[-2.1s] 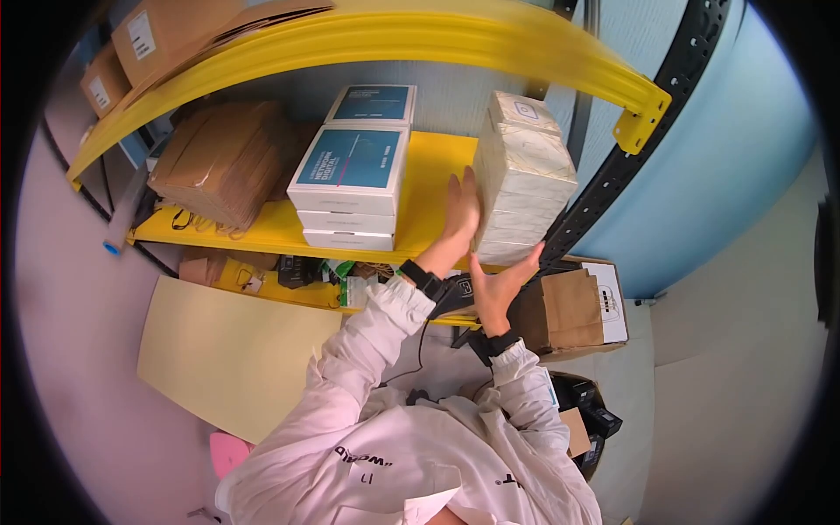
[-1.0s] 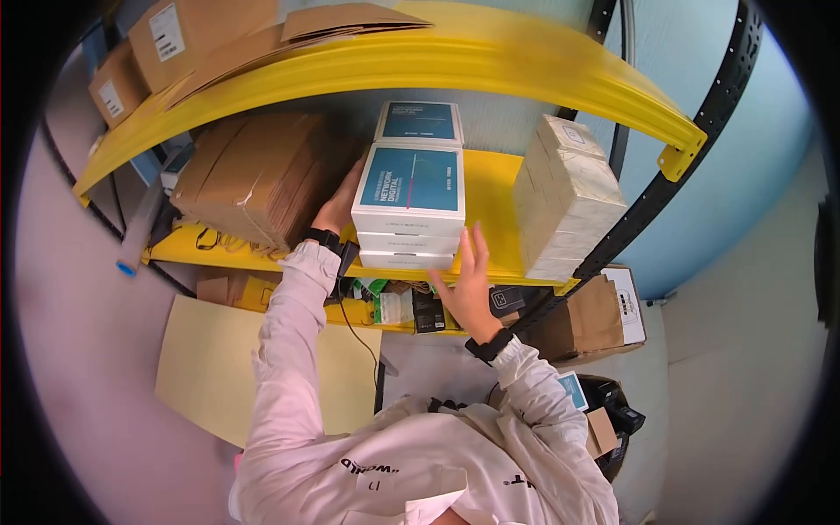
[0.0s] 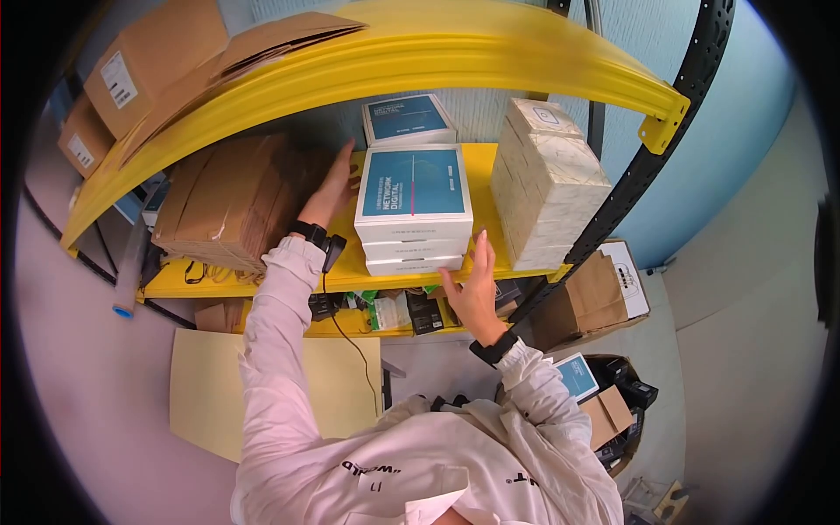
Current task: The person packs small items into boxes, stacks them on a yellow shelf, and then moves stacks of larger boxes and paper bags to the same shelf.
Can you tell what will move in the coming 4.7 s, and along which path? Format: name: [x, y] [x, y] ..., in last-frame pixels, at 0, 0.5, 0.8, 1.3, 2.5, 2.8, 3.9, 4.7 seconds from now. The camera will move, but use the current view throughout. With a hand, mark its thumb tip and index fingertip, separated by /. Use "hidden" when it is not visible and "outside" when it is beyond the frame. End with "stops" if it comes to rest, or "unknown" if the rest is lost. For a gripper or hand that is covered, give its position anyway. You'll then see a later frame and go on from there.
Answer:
stack of teal and white boxes: [415, 205] [417, 203] [421, 206] [438, 209] [447, 210] [452, 211] [462, 211] [461, 208]
stack of teal and white boxes: [408, 122] [410, 125] [425, 126] [436, 125] [445, 125] stops
left hand: [341, 147]/[362, 157] [375, 129]/[375, 133] [392, 127]/[404, 142] [402, 126]/[420, 143] [386, 182]/[404, 186] [398, 185]/[418, 184] [402, 201]/[417, 193] [399, 198]/[420, 194]
right hand: [444, 269]/[483, 232] [438, 268]/[477, 223] [442, 267]/[479, 228] [457, 267]/[503, 232] [491, 254]/[494, 231] [497, 252]/[490, 237] [498, 282]/[526, 247] [491, 300]/[496, 266]

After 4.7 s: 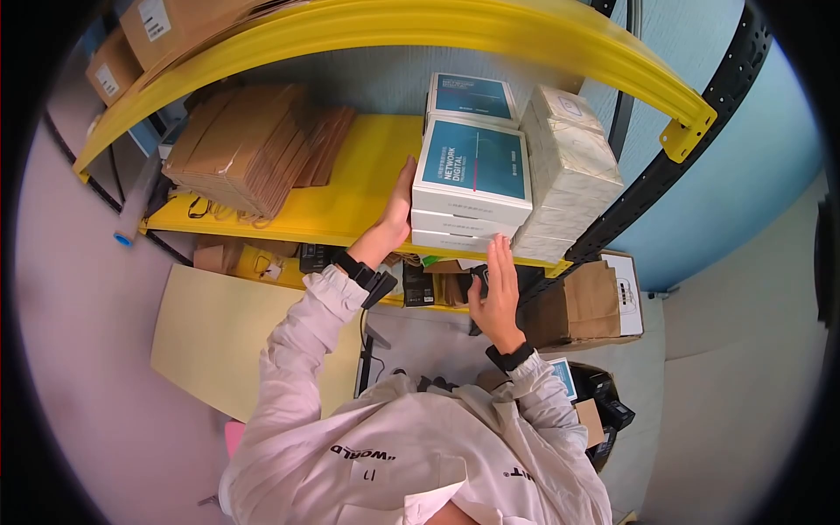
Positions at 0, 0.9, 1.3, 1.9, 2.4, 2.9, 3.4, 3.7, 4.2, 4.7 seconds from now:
right hand: [483, 279]/[493, 244] [476, 273]/[490, 238] [475, 278]/[488, 243] [455, 305]/[449, 294] [442, 339]/[434, 333] [468, 384]/[464, 379] [476, 314]/[485, 289] [491, 276]/[509, 251] [519, 257]/[568, 255] [517, 255]/[566, 250]

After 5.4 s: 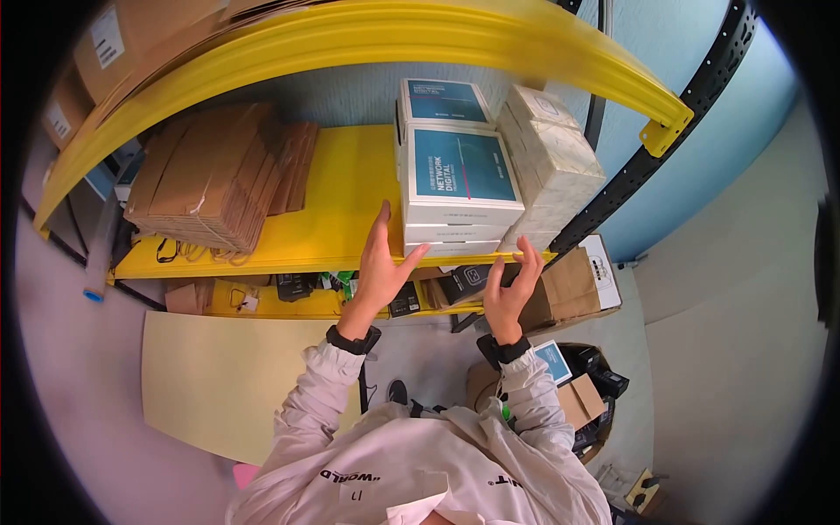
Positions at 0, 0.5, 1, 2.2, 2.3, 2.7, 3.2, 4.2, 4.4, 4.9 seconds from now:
left hand: [423, 245]/[387, 203] [432, 247]/[400, 200] [430, 250]/[395, 201] [370, 391]/[382, 395] [367, 406]/[379, 410] [341, 439]/[354, 442] [257, 448]/[267, 452] [178, 348]/[179, 342] [152, 308]/[153, 300] [123, 243]/[141, 237]
right hand: [501, 259]/[522, 238] [493, 248]/[516, 219] [488, 251]/[511, 221] [469, 368]/[465, 361] [461, 378]/[459, 371] [430, 398]/[426, 392] [335, 406]/[331, 401] [277, 327]/[277, 319] [261, 299]/[265, 283] [230, 232]/[263, 221]

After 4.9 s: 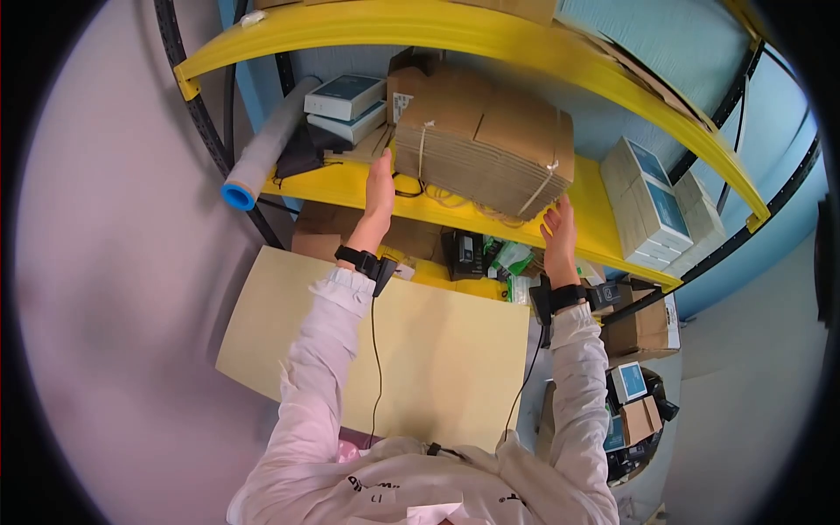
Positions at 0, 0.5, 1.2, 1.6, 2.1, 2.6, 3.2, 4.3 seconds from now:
tied bundle of flat cardboard boxes: [483, 142] [486, 142] [483, 145] [486, 141] [494, 145] [518, 151] [464, 191] [301, 301]
left hand: [386, 151]/[386, 157] [393, 124]/[391, 141] [393, 116]/[391, 137] [400, 115]/[395, 127] [402, 122]/[401, 131] [414, 133]/[423, 138] [309, 229]/[340, 214] [226, 336]/[246, 328]
right hand: [566, 198]/[556, 200] [581, 182]/[553, 186] [583, 169]/[544, 168] [578, 170]/[548, 168] [586, 185]/[562, 177] [623, 208]/[597, 193] [597, 264]/[570, 245] [366, 313]/[368, 299]

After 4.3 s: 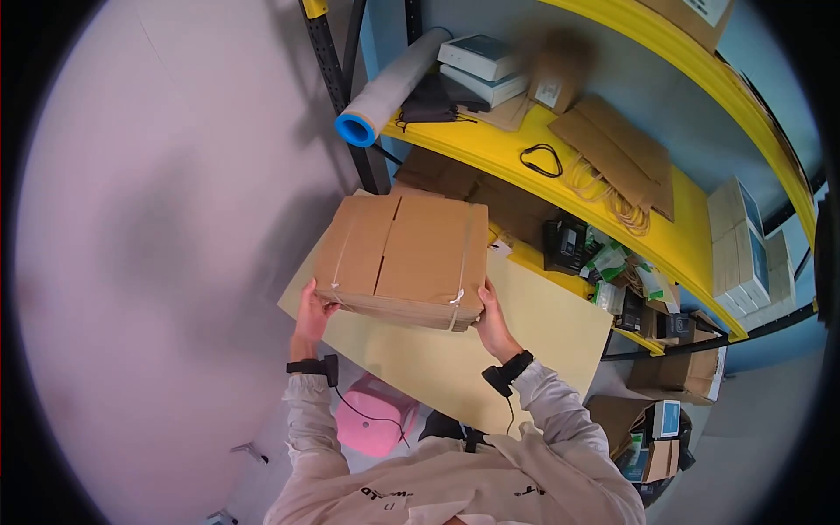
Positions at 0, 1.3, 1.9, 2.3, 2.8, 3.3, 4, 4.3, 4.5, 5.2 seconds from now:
tied bundle of flat cardboard boxes: [403, 259] [363, 232] [366, 226] [347, 221] stops
teal and white product box: [479, 55] [479, 55] [479, 55] [479, 55] [479, 55] [479, 55] [484, 56] [491, 60] [494, 63] [498, 69]
teal and white product box: [483, 84] [483, 84] [483, 84] [483, 84] [483, 84] [483, 84] [501, 82] [504, 84] [508, 88] [501, 98]
left hand: [308, 280]/[331, 275] [298, 231]/[303, 239] [349, 241]/[330, 232] [465, 206]/[450, 181] [513, 147]/[496, 125] [490, 86]/[473, 74] [504, 94]/[487, 55] [508, 103]/[495, 61] [511, 108]/[503, 65] [473, 83]/[452, 71]
right hand: [480, 288]/[478, 273] [405, 267]/[416, 260] [512, 278]/[502, 279] [620, 271]/[609, 267] [649, 261]/[640, 258] [613, 248]/[604, 247] [577, 206]/[567, 206] [553, 161]/[544, 160] [548, 155]/[539, 151] [541, 132]/[541, 125]

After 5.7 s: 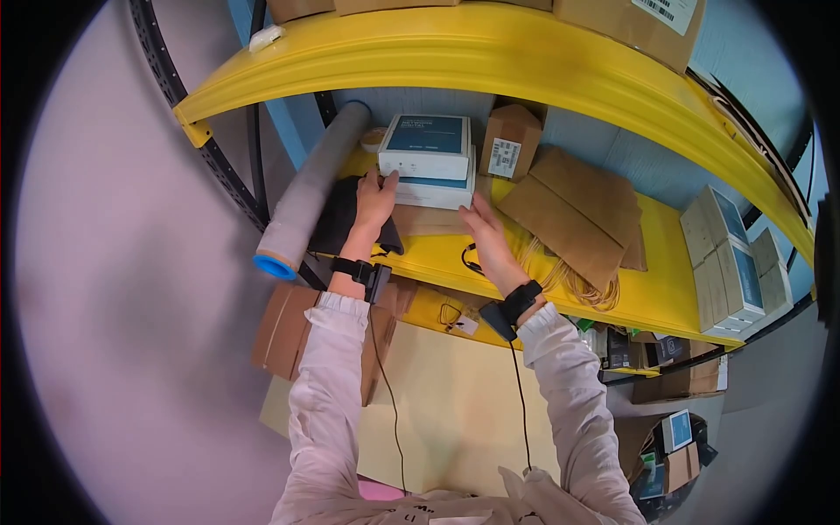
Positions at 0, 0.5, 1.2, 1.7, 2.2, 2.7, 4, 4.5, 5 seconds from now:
teal and white product box: [425, 144] [440, 150] [454, 184] [588, 263] [681, 312] [667, 375] [530, 434] [534, 442] [547, 463]
teal and white product box: [430, 188] [437, 201] [459, 268] [590, 363] [682, 396] [673, 446] [539, 477] [547, 490] [547, 490]
left hand: [395, 176]/[381, 168] [399, 198]/[388, 185] [407, 260]/[389, 235] [522, 332]/[503, 302] [619, 367]/[609, 342] [609, 433]/[601, 416] [501, 479]/[490, 466] [521, 478]/[502, 456] [519, 476]/[503, 458]
right hand: [464, 209]/[469, 194] [468, 227]/[474, 202] [494, 309]/[507, 263] [603, 388]/[617, 344] [673, 411]/[685, 375] [661, 455]/[670, 422] [561, 478]/[554, 464] [556, 460]/[563, 433] [579, 453]/[579, 436]

